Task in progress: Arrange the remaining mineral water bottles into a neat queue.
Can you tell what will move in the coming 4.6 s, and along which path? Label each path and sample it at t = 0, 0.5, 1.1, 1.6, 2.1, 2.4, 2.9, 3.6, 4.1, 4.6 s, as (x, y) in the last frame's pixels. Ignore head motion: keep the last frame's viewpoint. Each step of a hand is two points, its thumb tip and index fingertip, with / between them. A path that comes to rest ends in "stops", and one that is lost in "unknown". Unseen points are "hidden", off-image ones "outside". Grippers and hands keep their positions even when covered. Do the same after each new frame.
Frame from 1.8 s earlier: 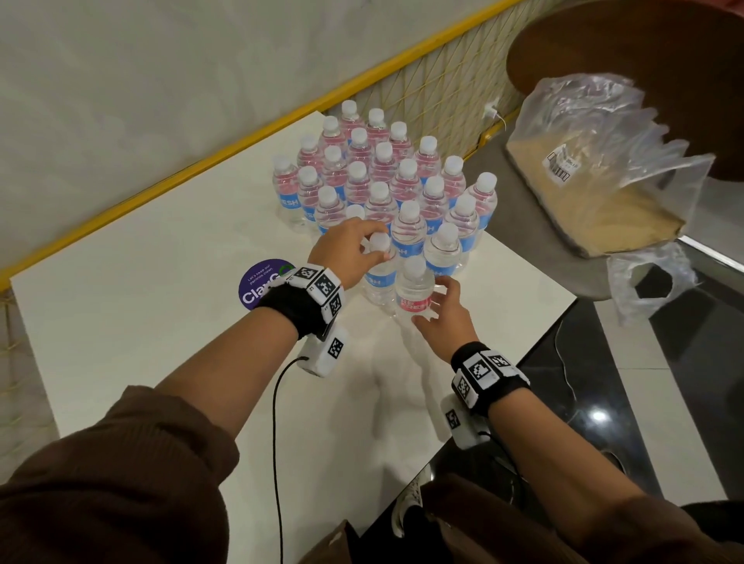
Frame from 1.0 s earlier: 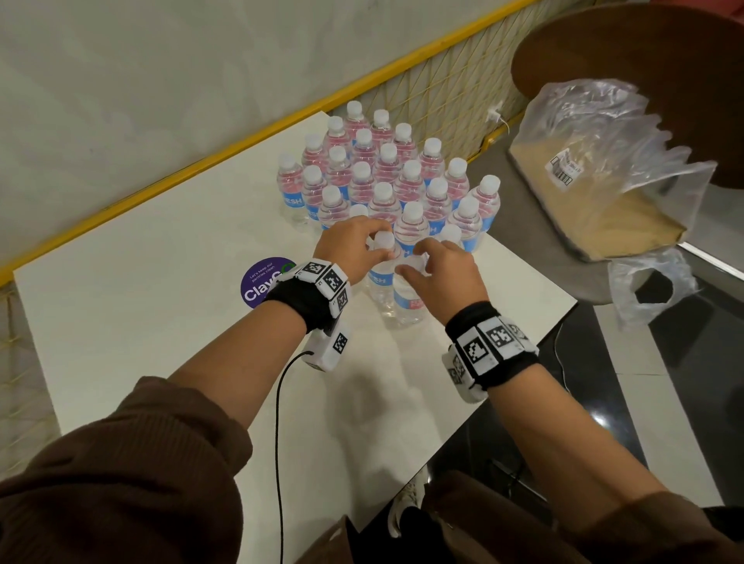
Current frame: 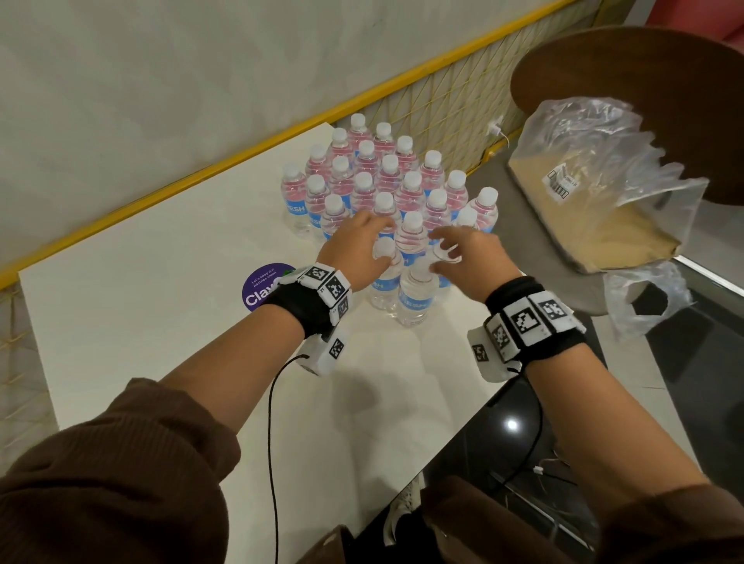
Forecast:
small water bottle with white cap: (415, 295) (417, 298) (420, 298) (420, 298) (424, 296) (426, 292) (432, 292) (432, 292) (432, 292) (425, 292)
small water bottle with white cap: (465, 227) (465, 227) (465, 227) (473, 246) (478, 244) (478, 244) (478, 244) (474, 246) stops
small water bottle with white cap: (484, 215) (484, 215) (490, 223) (491, 230) (486, 224) (484, 225) (485, 225) (485, 225) (485, 225) hidden
left hand: (390, 258)/(393, 224) (434, 271)/(426, 255) (449, 252)/(453, 222) (458, 253)/(452, 238) (438, 282)/(424, 259) (434, 273)/(413, 269) (480, 216)/(481, 199) (473, 222)/(466, 206) (462, 228)/(447, 202) (436, 285)/(432, 262)
right hand: (432, 265)/(430, 235) (453, 253)/(446, 227) (484, 207)/(476, 189) (468, 220)/(458, 205) (484, 204)/(483, 182) (483, 200)/(480, 185) (485, 202)/(479, 186) (489, 199)/(480, 183) (489, 200)/(477, 186) (461, 218)/(452, 202)

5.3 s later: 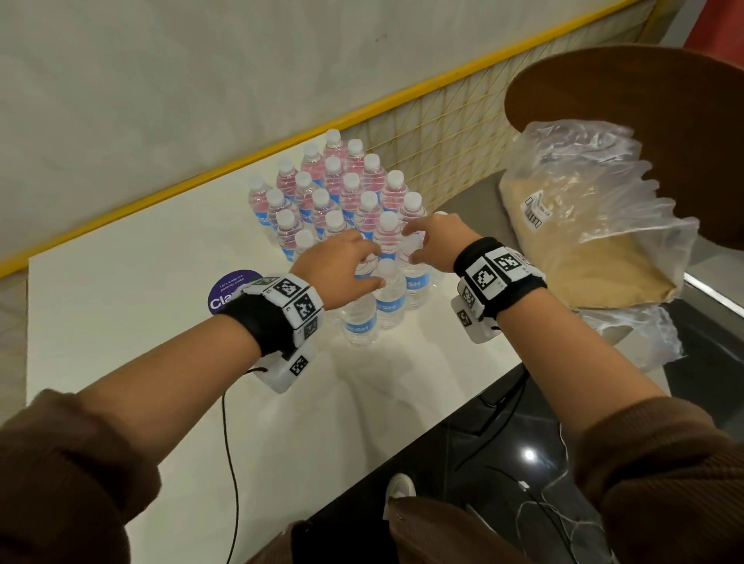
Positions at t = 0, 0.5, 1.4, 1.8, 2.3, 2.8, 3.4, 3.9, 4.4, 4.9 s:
left hand: (387, 279)/(383, 247) (346, 239)/(352, 222) (330, 277)/(329, 257) (332, 275)/(331, 254) (341, 263)/(333, 247) (354, 239)/(359, 228) (289, 244)/(292, 217) (309, 250)/(308, 224) (358, 307)/(363, 288) (353, 296)/(348, 294)
right hand: (411, 255)/(406, 231) (392, 241)/(392, 219) (348, 227)/(353, 208) (351, 246)/(349, 228) (381, 220)/(386, 207) (409, 201)/(426, 195) (399, 194)/(400, 188) (348, 240)/(346, 226) (384, 283)/(380, 261) (390, 279)/(385, 274)

